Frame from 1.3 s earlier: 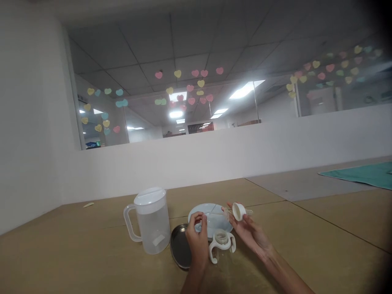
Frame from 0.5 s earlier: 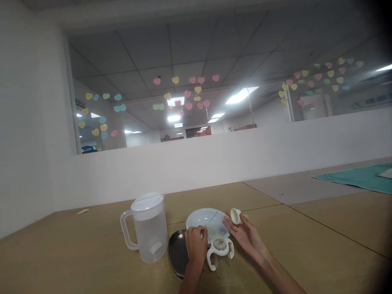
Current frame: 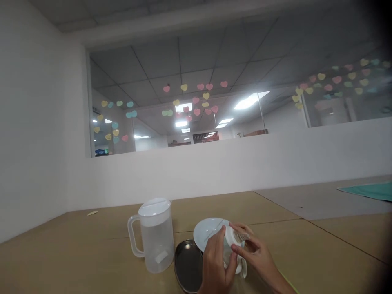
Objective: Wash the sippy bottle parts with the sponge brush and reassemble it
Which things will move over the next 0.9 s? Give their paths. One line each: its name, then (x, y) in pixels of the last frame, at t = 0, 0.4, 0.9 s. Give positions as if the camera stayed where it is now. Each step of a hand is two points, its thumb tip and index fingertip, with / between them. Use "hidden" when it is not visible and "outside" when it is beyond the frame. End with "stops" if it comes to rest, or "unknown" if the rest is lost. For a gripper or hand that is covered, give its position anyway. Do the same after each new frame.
white bottle collar with nipple: (233, 238) (229, 244) (205, 234)
left hand: (232, 252)/(225, 227) (233, 249)/(226, 229) (209, 234)/(203, 224)
right hand: (233, 242)/(228, 224) (231, 239)/(224, 234) (238, 229)/(235, 225)

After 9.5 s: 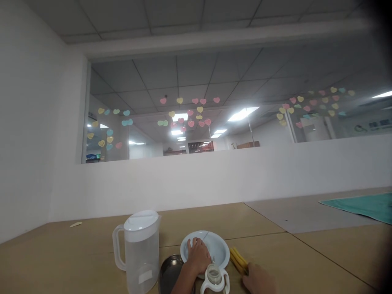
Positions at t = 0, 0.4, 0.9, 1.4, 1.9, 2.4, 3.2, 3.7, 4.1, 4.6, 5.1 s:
clear weighted straw with round valve disc: hidden (187, 246) (189, 253) (179, 244) (174, 256) (175, 260) (176, 267) hidden hidden hidden hidden
yellow sponge brush with green handle: (245, 267) (238, 244) (216, 243) (215, 261) (219, 242) (225, 252) (225, 249) (219, 247) (214, 253) (218, 245) (221, 249)
clear bottle cap: (205, 250) (205, 250) (205, 250) (205, 250) (205, 250) hidden hidden (193, 247) (193, 250) (169, 252) (168, 260)
right hand: (252, 274)/(247, 274) (245, 250)/(240, 244) (233, 257)/(219, 242) (237, 264)/(221, 259) (241, 256)/(230, 247) (247, 258)/(235, 252) (246, 261)/(232, 252) (240, 258)/(226, 250) (238, 259)/(223, 253) (239, 254)/(231, 250) (239, 257)/(231, 252)

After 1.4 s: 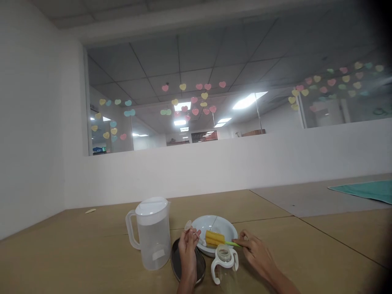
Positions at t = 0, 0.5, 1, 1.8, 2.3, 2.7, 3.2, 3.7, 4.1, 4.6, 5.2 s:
clear weighted straw with round valve disc: (189, 227) (185, 238) (187, 245) (192, 259) stops
yellow sponge brush with green handle: (228, 243) (231, 225) (238, 234) (236, 232) (231, 230) (227, 235) (230, 228) (232, 232) (235, 231) (227, 235) (228, 233)
clear bottle cap: (215, 232) (215, 232) hidden hidden (203, 229) (203, 233) (180, 234) (180, 241) (179, 247) stops
left hand: (191, 230)/(193, 229) (182, 240)/(185, 242) (186, 247)/(185, 242) unknown
right hand: (246, 245)/(230, 240) (249, 238)/(238, 230) (256, 239)/(244, 234) (255, 243)/(240, 235) (248, 240)/(234, 233) (247, 241)/(232, 235) (248, 236)/(239, 232) (248, 239)/(239, 234) (249, 238)/(240, 234) (243, 238)/(235, 238) (246, 237)/(239, 234)

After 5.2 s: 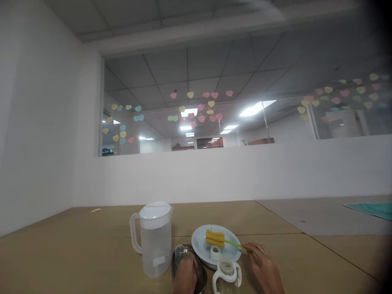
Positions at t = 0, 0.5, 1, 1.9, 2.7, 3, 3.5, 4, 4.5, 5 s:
clear sippy bottle with white handles: (228, 278) (228, 278) (228, 278) (228, 278) (228, 278) (229, 277) (226, 272) (198, 253) (200, 249) (193, 245)
white bottle collar with nipple: (215, 252) (215, 252) (206, 251) (194, 255) (193, 265) stops
yellow sponge brush with green handle: (230, 243) (232, 240) (229, 251) (236, 240) (237, 244) (242, 236) (250, 228) (235, 252) (225, 253) (248, 239)
left hand: (189, 263)/(197, 265) (189, 254)/(196, 253) (205, 260)/(206, 245) (195, 258)/(196, 257) (192, 260)/(192, 250) (228, 277)/(222, 258) (222, 267)/(215, 250) (204, 254)/(202, 237) (207, 256)/(215, 245) (197, 247)/(196, 233)
right hand: (249, 249)/(242, 245) (252, 249)/(239, 240) (248, 250)/(235, 246) (254, 247)/(245, 241) (255, 248)/(247, 244) (262, 246)/(255, 242) (260, 242)/(256, 249) (251, 249)/(253, 260) (239, 252)/(243, 262) (262, 248)/(262, 260)

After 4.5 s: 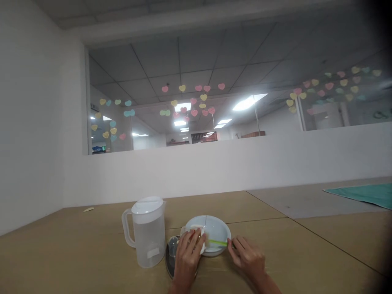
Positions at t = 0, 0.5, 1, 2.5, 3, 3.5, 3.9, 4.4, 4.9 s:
clear sippy bottle with white handles: (192, 240) (186, 237) (201, 249) (213, 259) stops
clear weighted straw with round valve disc: hidden hidden hidden (179, 247) (185, 225) (191, 200) (194, 200) (198, 198) (200, 202)
yellow sponge brush with green handle: (216, 242) (237, 228) (239, 240) (226, 235) stops
thin wire straw brush: (205, 222) (205, 222) (205, 222) hidden (192, 187) (152, 145) (166, 156) (183, 176) (188, 189)
left hand: (199, 246)/(206, 235) (189, 238)/(188, 225) (201, 248)/(188, 229) (183, 256)/(186, 255) (184, 250)/(187, 253) (193, 204)/(194, 205) (194, 201)/(196, 201) (200, 199)/(202, 198) (202, 203)/(202, 200)
right hand: (229, 241)/(233, 249) (250, 235)/(250, 246) (253, 246)/(250, 251) unknown

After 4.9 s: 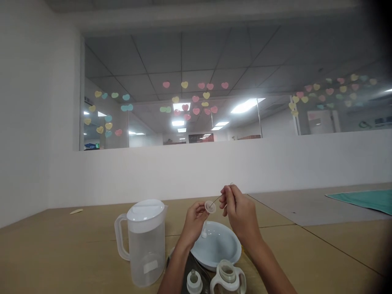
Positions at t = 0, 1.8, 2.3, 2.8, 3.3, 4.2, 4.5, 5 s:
clear weighted straw with round valve disc: (210, 207) (245, 236) (246, 252) (215, 219) (213, 249) (227, 240) (230, 246) (232, 265)
thin wire straw brush: (220, 197) hidden hidden (259, 191) (229, 239) (237, 245) (237, 247) (232, 249)
left hand: (212, 209)/(211, 206) (237, 238)/(238, 227) (233, 250)/(235, 238) (209, 217)/(211, 214) (205, 250)/(211, 251) (226, 247)/(230, 245) (226, 249)/(230, 250) (224, 261)/(230, 263)

